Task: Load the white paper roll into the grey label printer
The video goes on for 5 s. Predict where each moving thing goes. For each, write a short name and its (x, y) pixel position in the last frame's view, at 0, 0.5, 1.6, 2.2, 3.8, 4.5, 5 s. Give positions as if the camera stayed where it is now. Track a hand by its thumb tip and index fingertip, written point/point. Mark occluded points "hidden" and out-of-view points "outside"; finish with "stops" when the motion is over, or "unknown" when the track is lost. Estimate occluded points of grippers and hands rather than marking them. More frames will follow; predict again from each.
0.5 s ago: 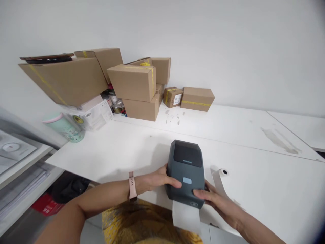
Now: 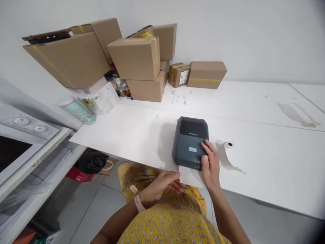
grey label printer: (191, 142) (192, 143) (192, 143) (195, 141) (194, 131) stops
large white paper roll: (190, 138) (190, 138) (190, 138) (190, 138) (237, 135) (220, 133) (217, 129)
left hand: (183, 171)/(185, 179) (195, 171)/(192, 178) (183, 161)/(173, 142) (175, 136)/(173, 124) (175, 139)/(176, 133) stops
right hand: (204, 156)/(203, 143) (206, 159)/(196, 150) (211, 160)/(211, 146) (220, 138)/(231, 119) (226, 144)/(222, 117) (214, 138)/(216, 123) (211, 132)/(216, 119)

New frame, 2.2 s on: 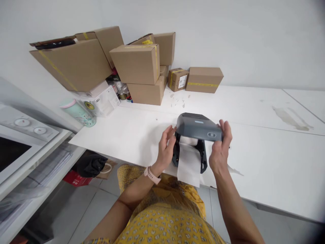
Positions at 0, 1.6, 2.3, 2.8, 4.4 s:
grey label printer: (193, 142) (193, 133) (193, 132) (192, 132) hidden
large white paper roll: (189, 141) (233, 137) (217, 135) (215, 131) (214, 133)
small white paper roll: (225, 148) (225, 148) (225, 148) (225, 148) (189, 140)
left hand: (174, 137)/(172, 127) (174, 141)/(175, 135) stops
right hand: (217, 140)/(227, 121) (223, 145)/(219, 120) (212, 140)/(213, 125) (209, 134)/(214, 122) (189, 140)/(183, 136)

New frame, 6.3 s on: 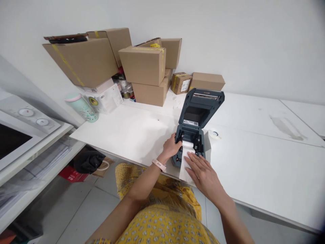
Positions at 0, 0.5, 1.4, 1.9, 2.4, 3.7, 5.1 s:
grey label printer: (192, 133) (193, 133) (193, 139) (192, 146) (192, 145) (192, 144) (195, 134)
left hand: (180, 142)/(178, 134) (182, 142)/(178, 134) (186, 171)/(173, 150) (177, 151)/(171, 140) (185, 150)/(179, 140) (182, 168)/(180, 182) (182, 141)/(178, 131)
right hand: (188, 168)/(184, 158) (188, 168)/(184, 158) (234, 101)/(218, 98) (202, 152)/(212, 139) (201, 152)/(209, 143) (196, 160)/(192, 153) (219, 104)/(232, 90)

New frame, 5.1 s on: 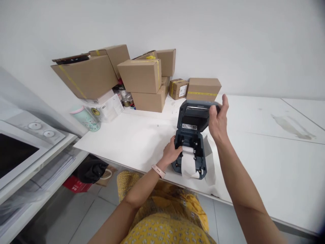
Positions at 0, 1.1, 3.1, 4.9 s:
large white paper roll: (212, 138) (212, 138) (208, 136) (188, 145)
small white paper roll: (188, 150) (190, 144) hidden (220, 159)
right hand: (211, 109)/(223, 95) (194, 147)/(192, 140) (205, 142)/(202, 134) (184, 181)/(177, 167)

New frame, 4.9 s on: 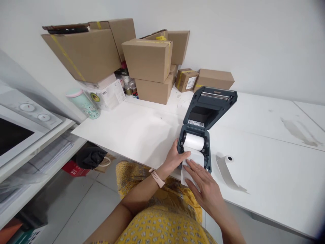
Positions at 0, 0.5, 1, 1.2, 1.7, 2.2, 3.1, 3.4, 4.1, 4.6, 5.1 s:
grey label printer: hidden (200, 133) (200, 133) (200, 133) (197, 146) (197, 148) stops
right hand: (188, 179)/(183, 165) (188, 178)/(182, 169) (226, 164)/(219, 156) (259, 102)/(248, 93) (223, 151)/(207, 141) (206, 161)/(212, 151) (205, 164)/(210, 153) (201, 167)/(200, 154) (199, 165)/(196, 155) (197, 161)/(194, 157) (216, 171)/(216, 156)

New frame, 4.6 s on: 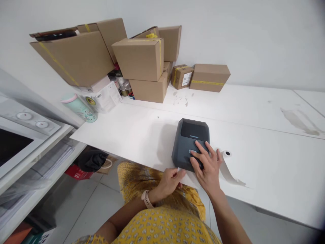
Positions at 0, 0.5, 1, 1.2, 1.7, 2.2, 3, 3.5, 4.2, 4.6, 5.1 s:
grey label printer: (192, 144) (193, 145) (194, 141) (194, 136) (194, 131) stops
large white paper roll: (190, 139) (190, 139) (190, 139) (190, 139) (190, 139) (188, 137) (220, 130) (214, 132) stops
small white paper roll: (226, 155) (226, 155) (226, 155) (226, 155) (226, 155) (226, 155) (226, 155) (226, 155) (188, 139) (187, 142) (188, 144)
left hand: (184, 168)/(180, 183) (176, 159)/(174, 145) (177, 140)/(173, 132) (180, 144)/(175, 135) (178, 143)/(177, 136) (177, 141)/(180, 139) (176, 141)/(178, 139) (176, 141)/(178, 139) (176, 141)/(179, 138) (177, 141)/(179, 138) (178, 141)/(179, 136)
right hand: (192, 157)/(189, 154) (211, 167)/(212, 152) (221, 133)/(230, 113) (222, 103)/(235, 86) (221, 95)/(227, 84) (184, 143)/(183, 130) (215, 135)/(218, 122) (226, 140)/(224, 135) (189, 141)/(187, 135) (184, 142)/(184, 141) (184, 141)/(185, 142)

